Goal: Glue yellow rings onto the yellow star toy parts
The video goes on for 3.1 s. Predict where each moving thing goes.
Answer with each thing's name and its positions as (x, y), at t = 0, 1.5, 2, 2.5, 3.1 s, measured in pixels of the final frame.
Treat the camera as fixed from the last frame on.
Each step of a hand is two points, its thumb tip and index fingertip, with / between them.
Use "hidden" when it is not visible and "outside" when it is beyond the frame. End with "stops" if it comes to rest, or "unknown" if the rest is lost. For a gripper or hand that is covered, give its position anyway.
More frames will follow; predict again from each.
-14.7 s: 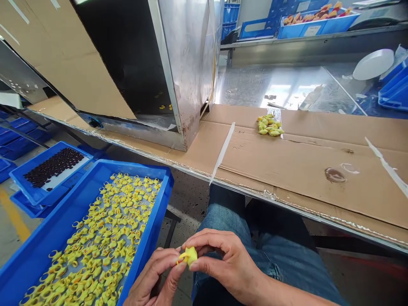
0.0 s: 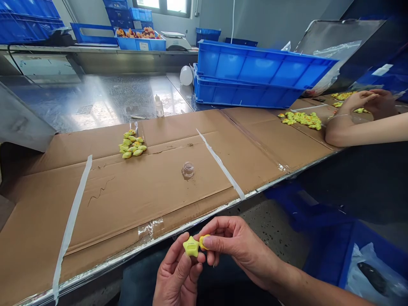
yellow star toy part: (191, 247) hidden hidden (174, 225) (174, 226)
small yellow ring: (204, 242) (208, 220) (189, 163) (186, 164) (186, 167)
right hand: (203, 238)/(198, 240) (207, 216)/(204, 212) (192, 159)/(188, 163) (188, 161)/(185, 164) (187, 161)/(185, 166)

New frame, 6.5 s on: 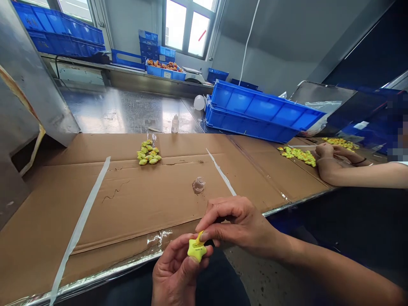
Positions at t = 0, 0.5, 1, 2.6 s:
yellow star toy part: (196, 250) (196, 251) (196, 254) (191, 263)
small yellow ring: (200, 237) (197, 238) (198, 244) (196, 251)
left hand: (201, 253)/(190, 235) (201, 252)/(190, 236) (201, 255)/(191, 240) (201, 274)/(185, 256)
right hand: (197, 235)/(198, 235) (194, 236)/(196, 237) (194, 240)/(195, 245) (223, 227)/(212, 218)

